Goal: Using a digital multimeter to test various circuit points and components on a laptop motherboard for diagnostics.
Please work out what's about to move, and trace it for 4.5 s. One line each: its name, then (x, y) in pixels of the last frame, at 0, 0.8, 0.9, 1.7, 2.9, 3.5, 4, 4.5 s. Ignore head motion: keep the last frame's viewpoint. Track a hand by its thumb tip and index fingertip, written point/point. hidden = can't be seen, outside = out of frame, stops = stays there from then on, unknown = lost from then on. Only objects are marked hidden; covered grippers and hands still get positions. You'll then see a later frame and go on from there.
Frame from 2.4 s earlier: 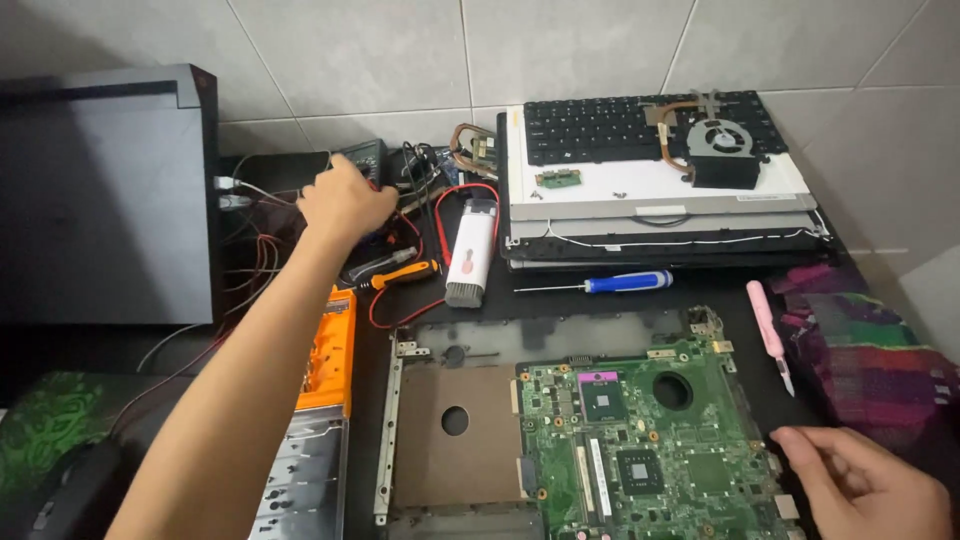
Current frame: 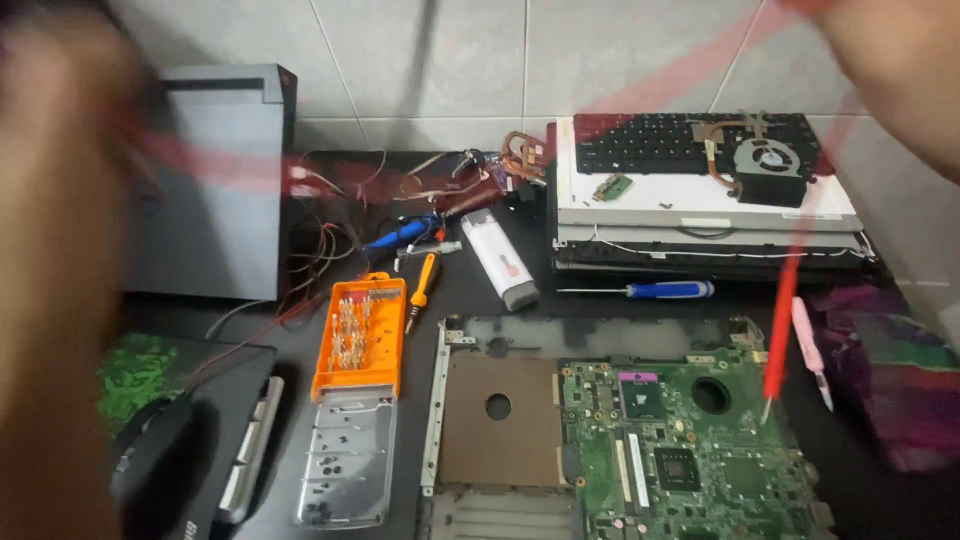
red test probe with lead: (782, 330) (757, 446) (757, 460) (731, 454) (713, 474) (729, 448) (741, 439) (764, 413)
black test probe with lead: hidden (716, 366) (700, 374) (668, 390) (505, 467) (446, 493) (476, 485) (474, 487)
left hand: (168, 109)/(127, 131) (534, 409)/(470, 331) (544, 405)/(469, 329) (570, 400)/(473, 312) (576, 427)/(595, 400) (506, 445)/(505, 437) (536, 473)/(525, 462) (515, 482)/(532, 459)
right hand: (755, 3)/(775, 6) (707, 395)/(710, 405) (703, 402)/(701, 409) (700, 419)/(654, 399) outside/(669, 455) (741, 419)/(706, 421) (757, 453)/(727, 447) (749, 444)/(738, 434)

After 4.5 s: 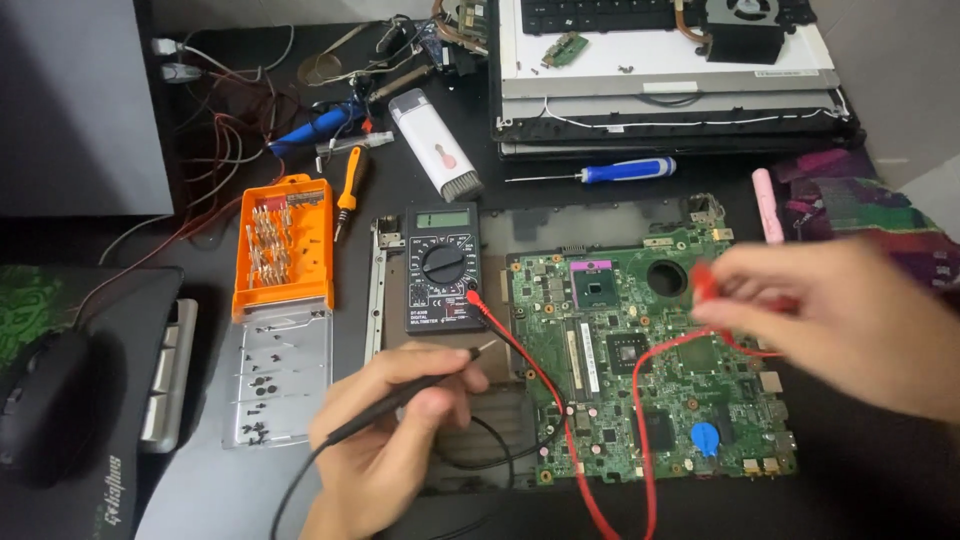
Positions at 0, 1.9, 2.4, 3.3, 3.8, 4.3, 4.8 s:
red test probe with lead: (723, 293) (704, 296) (649, 301) (643, 298) (645, 300) (644, 300) (685, 283)
black test probe with lead: (396, 397) (478, 327) (513, 356) (514, 351) (515, 352) (516, 351) (531, 360)
left hand: (443, 388)/(465, 362) (525, 318)/(537, 302) (541, 347)/(551, 320) (539, 341)/(549, 322) (541, 342)/(550, 322) (542, 340)/(551, 323) (562, 349)/(576, 335)
right hand: (705, 326)/(694, 317) (682, 287)/(657, 278) (615, 308)/(604, 301) (612, 306)/(598, 304) (614, 306)/(599, 304) (614, 305)/(600, 305) (654, 290)/(639, 289)

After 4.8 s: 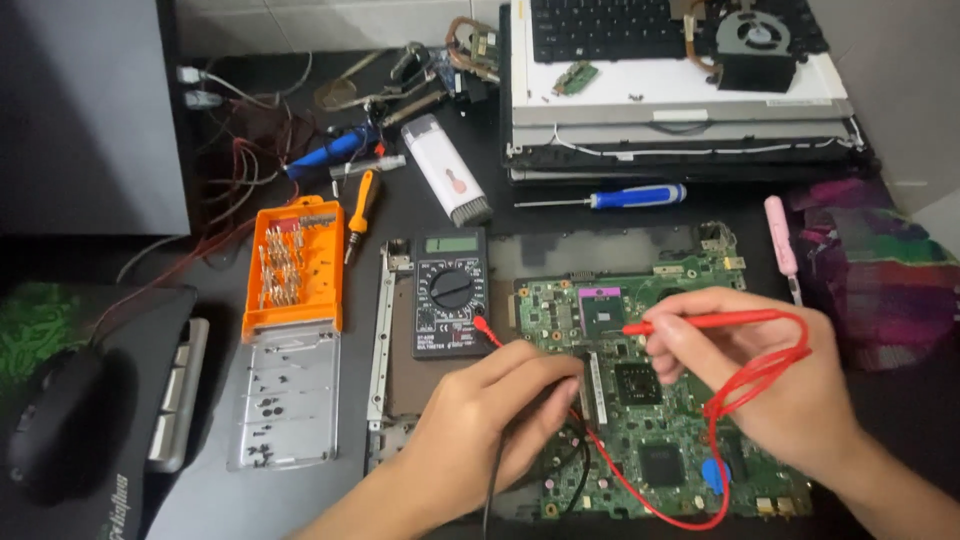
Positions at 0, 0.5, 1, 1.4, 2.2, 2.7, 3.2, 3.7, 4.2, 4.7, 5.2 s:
red test probe with lead: (693, 321) (725, 349) (716, 355) stops
black test probe with lead: (535, 401) (589, 384) (590, 393) stops
left hand: (567, 391)/(582, 376) (620, 369)/(630, 357) (613, 384)/(622, 366) (613, 386)/(622, 367) (610, 385)/(622, 366) (612, 387)/(622, 369) stops
right hand: (662, 327)/(647, 325) (689, 345)/(678, 349) (679, 358)/(669, 353) (679, 360)/(667, 356) stops

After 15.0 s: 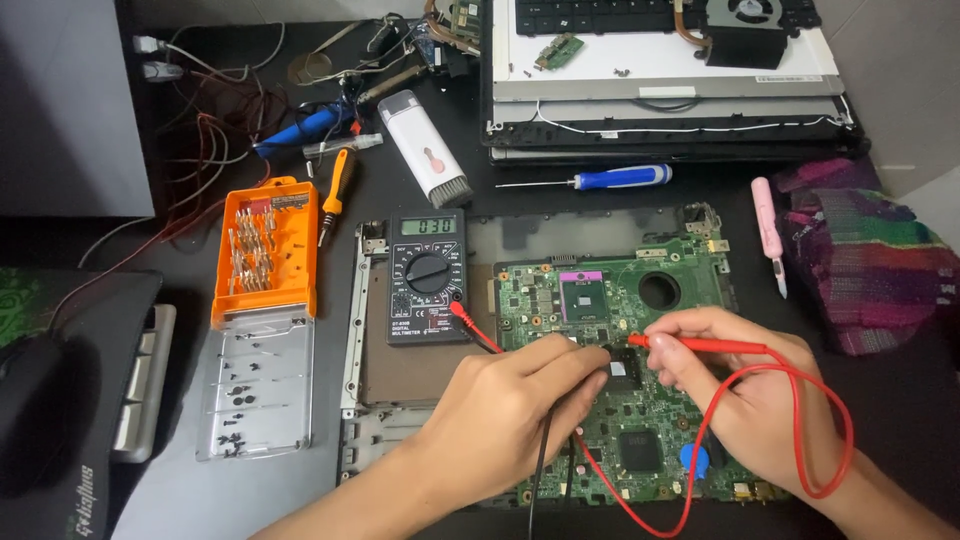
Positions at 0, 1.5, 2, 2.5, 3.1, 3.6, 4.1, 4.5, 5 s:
red test probe with lead: (696, 343) (695, 344) (695, 344) (696, 345) (700, 401) (703, 423) stops
black test probe with lead: (573, 387) (572, 387) (572, 387) (570, 388) (560, 469) (552, 466) (545, 453) stops
left hand: (594, 380)/(605, 361) (593, 377)/(606, 361) (592, 378)/(604, 361) (593, 377)/(604, 357) (593, 441)/(602, 425) (594, 440)/(596, 432) (583, 434)/(589, 424) stops
right hand: (660, 344)/(645, 342) (660, 344)/(647, 340) (659, 344)/(648, 340) (660, 345)/(648, 340) (646, 400)/(650, 401) (649, 413)/(665, 429) (649, 410)/(664, 427) stops

